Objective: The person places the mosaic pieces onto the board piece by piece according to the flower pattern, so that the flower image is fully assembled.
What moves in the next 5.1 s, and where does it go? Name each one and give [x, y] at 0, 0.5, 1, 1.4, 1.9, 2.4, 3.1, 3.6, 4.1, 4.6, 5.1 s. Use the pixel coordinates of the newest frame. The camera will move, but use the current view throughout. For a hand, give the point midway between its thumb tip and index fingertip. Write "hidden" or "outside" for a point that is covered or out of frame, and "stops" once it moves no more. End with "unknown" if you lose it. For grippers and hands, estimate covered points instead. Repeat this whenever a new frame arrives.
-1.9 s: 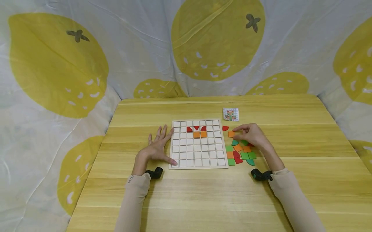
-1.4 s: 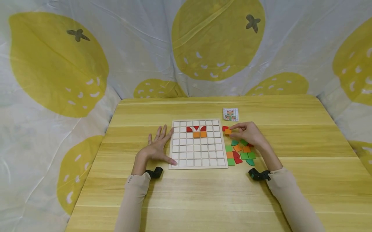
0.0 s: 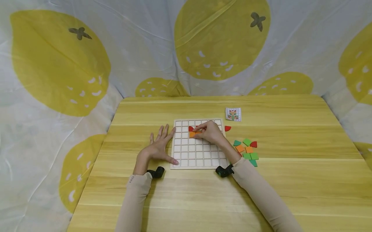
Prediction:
orange square tile: [232, 155] [232, 155] [232, 155] [232, 155] [232, 155] [233, 147] [234, 144] [233, 143] [235, 143] [229, 139] [202, 141]
green square tile: [231, 149] [231, 149] [231, 149] [231, 149] [231, 149] [233, 141] [233, 138] [232, 136] stops
right hand: [189, 135] [191, 134] [222, 132] [229, 140] [228, 148] [230, 143] [231, 143] [229, 145] [233, 145] [226, 140] [199, 142]

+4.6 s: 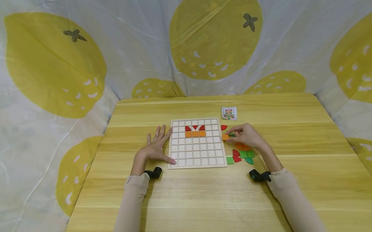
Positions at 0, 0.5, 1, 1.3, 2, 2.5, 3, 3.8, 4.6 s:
orange square tile: [225, 137] [199, 140] [197, 140] stops
right hand: [223, 139] [196, 141] [194, 140] [193, 140] [215, 135] [237, 138] [236, 139] [235, 137] [239, 137]

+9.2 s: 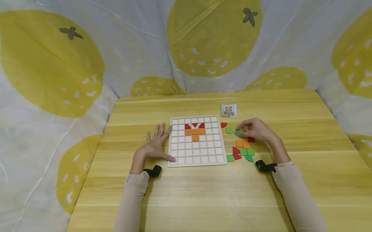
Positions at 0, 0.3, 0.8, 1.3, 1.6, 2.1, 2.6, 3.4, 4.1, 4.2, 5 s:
teal quarter-circle tile: [237, 132] [239, 132] [238, 135] [236, 136] [236, 136] [235, 136] [235, 136] [205, 138] [202, 137] stops
right hand: [235, 134] [239, 133] [239, 138] [233, 138] [233, 137] [232, 137] [231, 137] [201, 138] [198, 138] [198, 138] [219, 135]

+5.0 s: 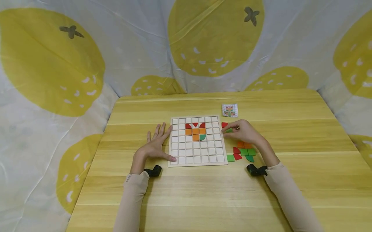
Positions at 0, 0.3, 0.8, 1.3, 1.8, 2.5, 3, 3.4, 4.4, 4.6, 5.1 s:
teal quarter-circle tile: [251, 159] [251, 159] [251, 159] [251, 159] [251, 159] [251, 159] [251, 159] [249, 158] [238, 143] stops
green square tile: [244, 152] [244, 152] [244, 152] [244, 152] [244, 152] [244, 152] [244, 152] [244, 152] [235, 137] [233, 137] [233, 134]
green square tile: [252, 152] [252, 152] [252, 152] [252, 152] [252, 152] [252, 152] [252, 152] [250, 150] [246, 138] [244, 137] [243, 136]
orange square tile: [240, 144] [240, 144] [240, 144] [240, 144] [240, 144] [240, 144] [240, 144] [240, 144] [234, 131] stops
orange square tile: [248, 146] [248, 146] [248, 146] [248, 146] [248, 146] [248, 146] [248, 146] [248, 146] [242, 130] stops
green square tile: [246, 134] [246, 134] [246, 134] [246, 134] [246, 134] [246, 134] [246, 134] [246, 134] [247, 126] stops
right hand: [219, 135] [227, 132] [232, 130] [231, 129] [227, 129] [232, 128] [238, 141] [240, 145] [239, 144] [237, 144] [234, 144]

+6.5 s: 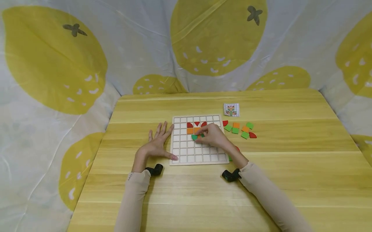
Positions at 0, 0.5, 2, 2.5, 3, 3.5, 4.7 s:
green square tile: [235, 130] [235, 130] [235, 130] [234, 131] [222, 131] [201, 145] [198, 144]
right hand: [191, 139] [188, 138] [233, 131] [233, 133] [219, 133] [198, 145] [200, 140]

